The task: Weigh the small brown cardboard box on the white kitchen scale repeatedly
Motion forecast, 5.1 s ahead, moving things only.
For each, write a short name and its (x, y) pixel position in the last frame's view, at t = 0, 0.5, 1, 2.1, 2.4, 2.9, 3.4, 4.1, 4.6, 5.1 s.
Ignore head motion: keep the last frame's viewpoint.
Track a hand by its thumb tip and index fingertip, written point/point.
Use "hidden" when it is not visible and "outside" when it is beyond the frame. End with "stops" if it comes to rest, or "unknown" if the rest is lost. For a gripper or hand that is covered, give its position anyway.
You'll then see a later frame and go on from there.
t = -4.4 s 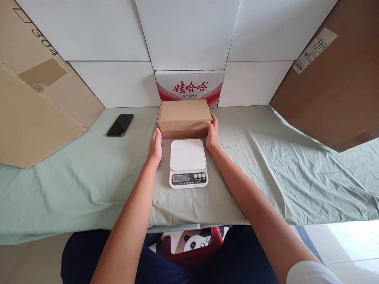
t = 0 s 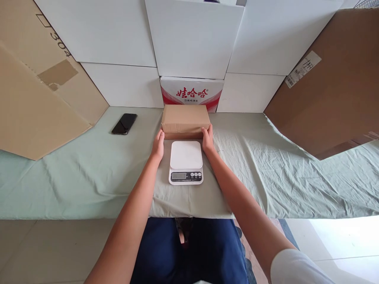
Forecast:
right hand: (203, 127)/(203, 123) (202, 130)/(203, 121) (201, 130)/(202, 122) (200, 130)/(203, 119) (200, 131)/(203, 119) (200, 131)/(204, 119) (199, 131)/(203, 119) (202, 136)/(202, 122) (204, 138)/(203, 126) unknown

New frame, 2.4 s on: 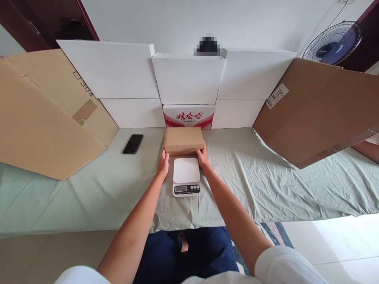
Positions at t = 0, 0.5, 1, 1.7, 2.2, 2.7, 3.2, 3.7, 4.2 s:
small brown cardboard box: (184, 141) (184, 141) (183, 141) (185, 144) (186, 142) (186, 140) (188, 162) stops
left hand: (167, 151)/(167, 146) (167, 151)/(168, 145) (168, 150)/(168, 145) (166, 152)/(169, 146) (166, 155)/(167, 149) (160, 162)/(164, 149) (160, 183)/(163, 167) (156, 181)/(163, 166) (157, 182)/(164, 167)

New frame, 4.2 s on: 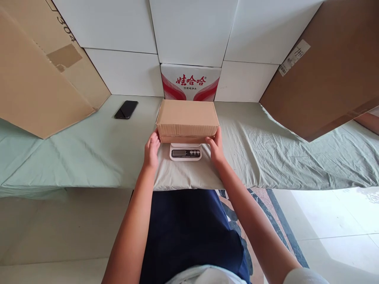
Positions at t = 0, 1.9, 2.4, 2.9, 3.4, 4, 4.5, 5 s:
small brown cardboard box: (188, 121) (186, 105) (186, 106) (187, 103) (186, 116) (187, 119) stops
left hand: (152, 137)/(161, 128) (164, 111)/(169, 112) (162, 112)/(163, 108) (167, 112)/(171, 109) (159, 140)/(160, 125) (161, 141)/(161, 129) (158, 141)/(158, 128) (157, 142)/(157, 129)
right hand: (207, 137)/(212, 120) (199, 115)/(205, 102) (202, 116)/(208, 104) (200, 115)/(207, 101) (206, 137)/(212, 120) (206, 138)/(209, 123) (209, 137)/(216, 120) (209, 134)/(215, 119)

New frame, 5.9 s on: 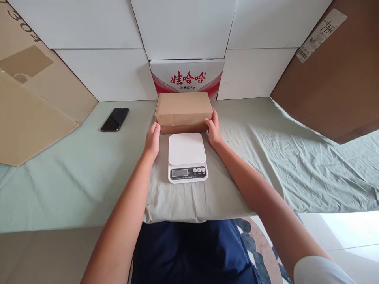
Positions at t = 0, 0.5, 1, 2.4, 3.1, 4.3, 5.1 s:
small brown cardboard box: (184, 112) (184, 111) (184, 104) (185, 133) (184, 103) (184, 107) (187, 134)

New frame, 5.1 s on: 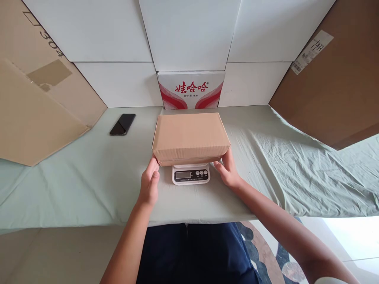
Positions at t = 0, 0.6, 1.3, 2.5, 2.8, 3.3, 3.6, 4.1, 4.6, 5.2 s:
small brown cardboard box: (191, 139) (191, 138) (192, 122) (188, 118) (187, 116) (192, 135) (191, 137) (189, 138) (195, 127) (191, 118)
left hand: (157, 169)/(160, 150) (156, 168)/(161, 149) (152, 146)/(160, 132) (159, 127)/(165, 123) (160, 129)/(167, 123) (155, 171)/(161, 149) (155, 171)/(160, 149) (152, 171)/(156, 149) (155, 156)/(161, 136) (160, 126)/(169, 123)
right hand: (215, 160)/(215, 140) (217, 157)/(219, 137) (219, 142)/(226, 118) unknown

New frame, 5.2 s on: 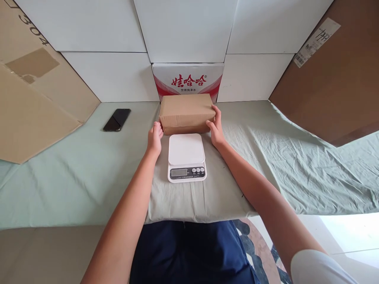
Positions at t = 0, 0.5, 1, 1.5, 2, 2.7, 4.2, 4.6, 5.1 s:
small brown cardboard box: (187, 114) (187, 114) (188, 110) (186, 134) (186, 135) (185, 105) (184, 115) (188, 134) (187, 135)
left hand: (154, 121)/(165, 119) (150, 120)/(158, 116) (149, 127)/(159, 115) (142, 170)/(151, 145) (119, 169)/(130, 144) (154, 125)/(161, 117) (148, 150)/(153, 130) (152, 167)/(156, 146) (151, 166)/(157, 146)
right hand: (207, 120)/(211, 104) (210, 121)/(219, 107) (211, 129)/(224, 101) (212, 161)/(226, 129) (230, 149)/(245, 123) (209, 125)/(220, 98) (209, 144)/(225, 110) (211, 160)/(227, 129) (213, 157)/(226, 128)

